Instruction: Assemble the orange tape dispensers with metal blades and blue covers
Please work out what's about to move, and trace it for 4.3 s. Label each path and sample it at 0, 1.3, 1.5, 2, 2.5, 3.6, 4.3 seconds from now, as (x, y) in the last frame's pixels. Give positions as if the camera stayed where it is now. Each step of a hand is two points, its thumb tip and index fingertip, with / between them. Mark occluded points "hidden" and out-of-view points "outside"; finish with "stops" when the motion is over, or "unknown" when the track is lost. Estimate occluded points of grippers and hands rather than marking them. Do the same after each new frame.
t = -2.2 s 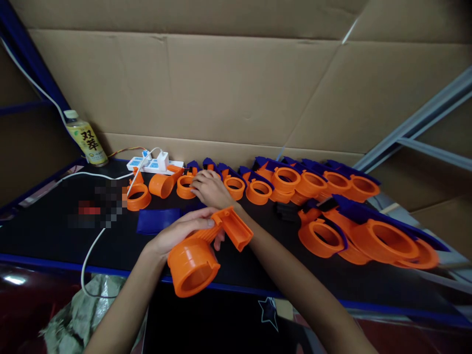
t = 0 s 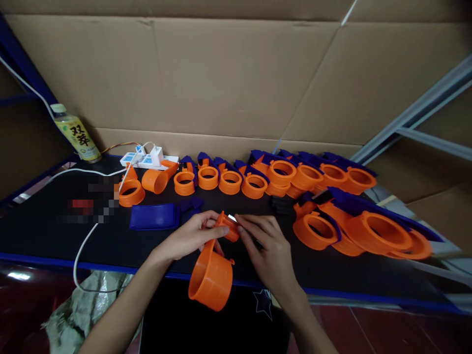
orange tape dispenser body: (213, 265) (219, 256) (215, 257) (197, 237) (189, 232) (196, 238) (198, 240)
serrated metal blade: (232, 218) (220, 204) (220, 204) (200, 186) (189, 182) (196, 188) (193, 192)
black plastic insert: hidden (223, 211) (219, 210) (202, 192) (190, 188) (196, 194) (193, 197)
left hand: (230, 228)/(231, 225) (225, 217)/(224, 211) (224, 216)/(224, 209) (198, 191)/(206, 197) (185, 183)/(198, 194) (193, 189)/(198, 192) (203, 204)/(198, 199)
right hand: (240, 229)/(232, 216) (234, 218)/(227, 206) (235, 222)/(223, 212) (231, 207)/(219, 198) (206, 206)/(196, 204) (210, 201)/(204, 180) (210, 208)/(202, 184)

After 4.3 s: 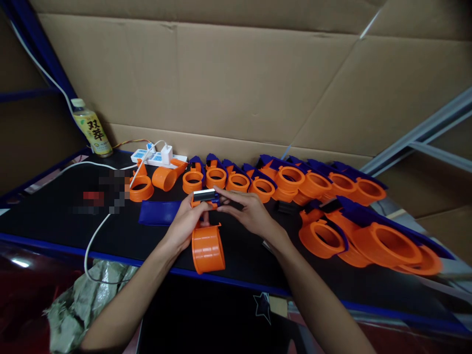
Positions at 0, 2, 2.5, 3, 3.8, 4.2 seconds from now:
orange tape dispenser body: (207, 239) (205, 266) (224, 248) (225, 203) (202, 224) (204, 229)
blue plastic cover: (158, 212) (158, 212) (189, 183) (209, 164) (198, 188) (198, 194)
black plastic insert: (204, 197) (215, 209) hidden hidden hidden hidden
left hand: (214, 204)/(209, 199) (205, 197)/(216, 199) (198, 190)/(213, 190) (191, 180)/(198, 177) (187, 182)/(193, 180) (188, 182)/(196, 182)

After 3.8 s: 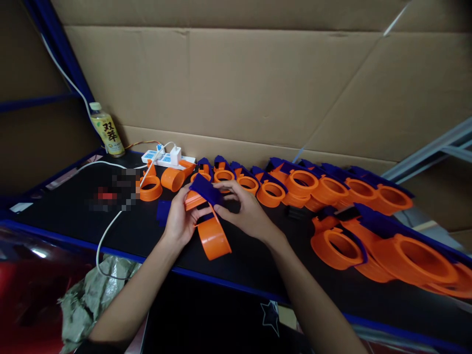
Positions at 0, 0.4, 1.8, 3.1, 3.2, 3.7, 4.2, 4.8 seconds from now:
orange tape dispenser body: (209, 226) (212, 231) (221, 217) (265, 182) (270, 179) stops
blue plastic cover: (206, 190) (206, 195) (227, 208) (257, 158) (263, 157) (262, 161) stops
left hand: (195, 184)/(201, 181) (196, 183)/(204, 183) (213, 200)/(197, 169) (199, 181)/(199, 174) (206, 185)/(206, 178) (219, 193)/(223, 191) (222, 196)/(226, 195) (201, 187)/(207, 187)
right hand: (216, 205)/(215, 188) (215, 208)/(212, 195) (227, 197)/(229, 189) (261, 192)/(275, 162) (268, 186)/(282, 162) (269, 183)/(279, 167) (272, 188)/(278, 172) (223, 221)/(220, 214)

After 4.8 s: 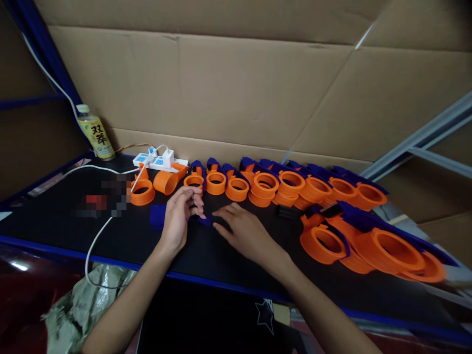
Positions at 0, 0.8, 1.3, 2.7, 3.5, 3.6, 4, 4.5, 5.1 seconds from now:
orange tape dispenser body: (168, 181) (167, 178) (204, 186) (217, 255) (218, 265) (218, 262) (218, 260) (217, 258) (223, 256)
serrated metal blade: hidden hidden hidden (254, 237) (232, 215) (229, 211) (227, 208) (225, 205) (225, 204)
black plastic insert: hidden hidden hidden hidden hidden hidden (280, 211) (262, 211) (231, 211)
left hand: (194, 190)/(200, 190) (178, 190)/(183, 192) (169, 181)/(189, 180) (233, 218)/(230, 212) (235, 220)/(235, 216) (232, 215)/(232, 212) (229, 212)/(231, 208) (227, 210)/(229, 207) (233, 217)/(230, 209)
right hand: (216, 223)/(213, 216) (174, 170)/(165, 168) (221, 189)/(225, 160) (257, 230)/(256, 232) (249, 207)/(242, 207) (268, 205)/(265, 204) (287, 217)/(283, 211) (284, 217)/(273, 205) (244, 219)/(238, 210)

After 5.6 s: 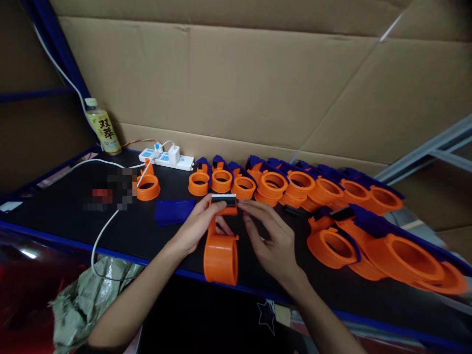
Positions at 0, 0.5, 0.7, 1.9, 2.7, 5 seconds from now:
orange tape dispenser body: (221, 250) (207, 248) (206, 251) (218, 248) (209, 251) (198, 250)
serrated metal blade: (223, 196) (220, 194) (222, 197) (221, 198) (220, 198) (201, 186)
black plastic insert: (225, 203) (219, 200) (220, 204) (227, 205) (222, 206) (201, 194)
small blue end cap: hidden hidden hidden (237, 205) (234, 211) (212, 200)
left hand: (227, 201)/(226, 200) (215, 192)/(224, 209) (217, 195)/(225, 213) (228, 199)/(228, 204) (225, 200)/(223, 207) (187, 184)/(213, 185)
right hand: (248, 217)/(237, 204) (235, 231)/(227, 215) (218, 228)/(214, 225) (239, 200)/(232, 197) (232, 221)/(230, 198) unknown

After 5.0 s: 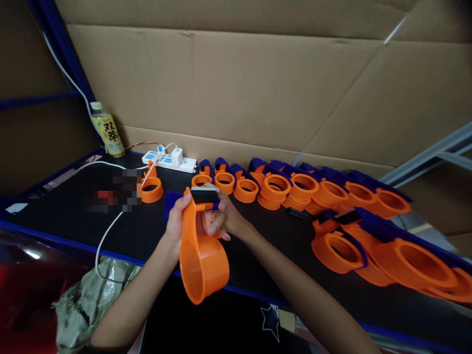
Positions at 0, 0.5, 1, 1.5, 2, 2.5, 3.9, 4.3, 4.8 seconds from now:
orange tape dispenser body: (202, 254) (198, 245) (223, 224) (235, 226) (238, 226) (240, 229) (244, 178) stops
blue plastic cover: hidden (233, 222) (244, 203) (236, 206) (238, 207) (240, 209) (238, 152) (239, 158) (239, 158)
left hand: (190, 187)/(216, 188) (183, 181)/(207, 188) (195, 180)/(214, 173) (218, 195)/(217, 186) (221, 200)/(216, 184) (229, 210)/(217, 187) (205, 184)/(205, 179) (220, 195)/(225, 191) (223, 199)/(230, 197)

